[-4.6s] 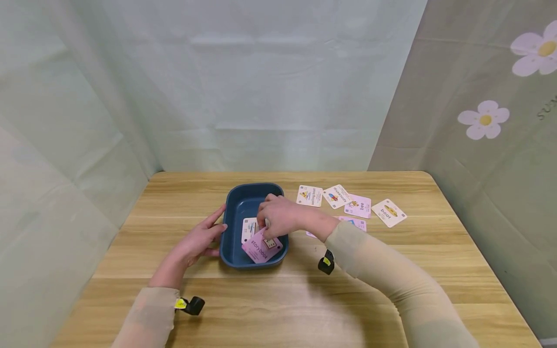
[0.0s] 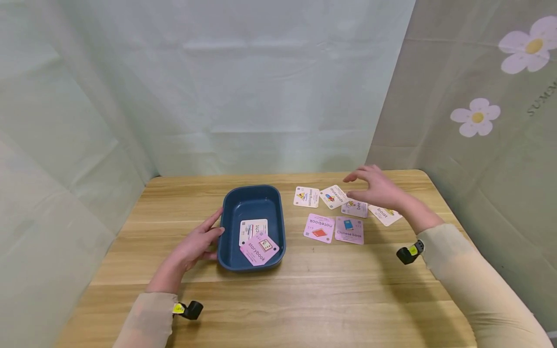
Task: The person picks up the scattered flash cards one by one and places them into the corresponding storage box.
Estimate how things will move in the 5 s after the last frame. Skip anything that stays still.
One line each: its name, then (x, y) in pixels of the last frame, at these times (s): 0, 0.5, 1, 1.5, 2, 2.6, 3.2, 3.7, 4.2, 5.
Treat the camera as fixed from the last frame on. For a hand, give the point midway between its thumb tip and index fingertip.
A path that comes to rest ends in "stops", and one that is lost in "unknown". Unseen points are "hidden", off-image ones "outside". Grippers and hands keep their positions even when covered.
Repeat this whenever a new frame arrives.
right hand: (337, 189) (353, 190) (365, 198) (372, 206) (375, 207) (374, 210) (376, 210) (379, 210) (383, 203) (388, 202)

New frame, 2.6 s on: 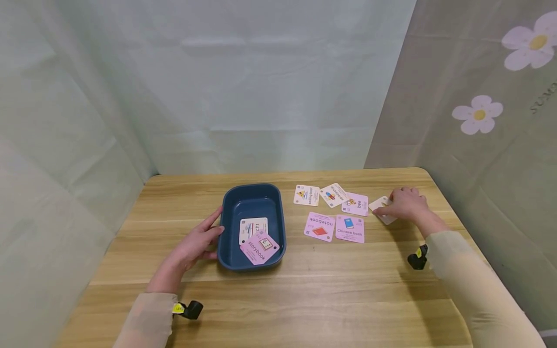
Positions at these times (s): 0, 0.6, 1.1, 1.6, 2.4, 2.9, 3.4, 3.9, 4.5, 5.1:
white boat flash card: (385, 210) (387, 210) (387, 210) (385, 207) (389, 204) (387, 200) (383, 192) (379, 188) (373, 184) (363, 183)
right hand: (375, 208) (376, 208) (379, 209) (384, 201) (389, 200) (388, 195) (383, 188) (380, 183) (374, 181) (365, 179)

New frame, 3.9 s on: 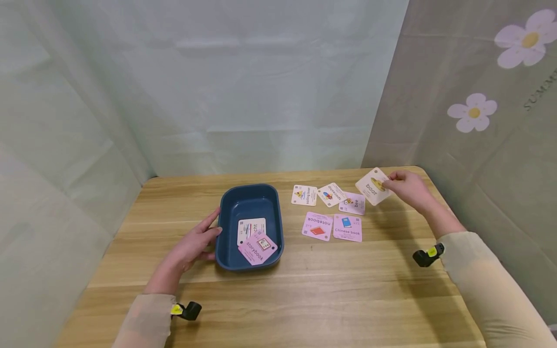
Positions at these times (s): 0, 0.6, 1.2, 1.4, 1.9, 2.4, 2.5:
white boat flash card: (375, 187) (370, 183) (360, 182) (356, 182) (345, 183) (336, 184) (335, 184)
right hand: (376, 182) (371, 180) (361, 178) (357, 177) (346, 179) (337, 181) (336, 181)

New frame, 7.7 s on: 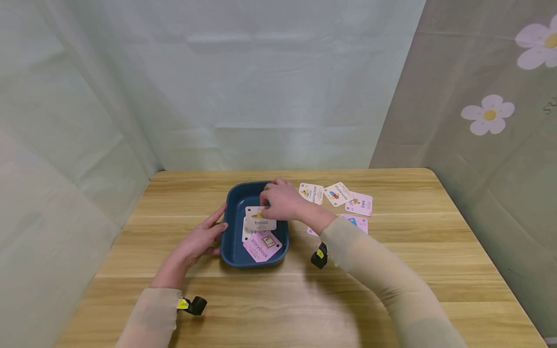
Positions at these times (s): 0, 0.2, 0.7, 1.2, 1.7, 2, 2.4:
right hand: (254, 212) (254, 213) (254, 214) (254, 212) (255, 206) (255, 203) (260, 201)

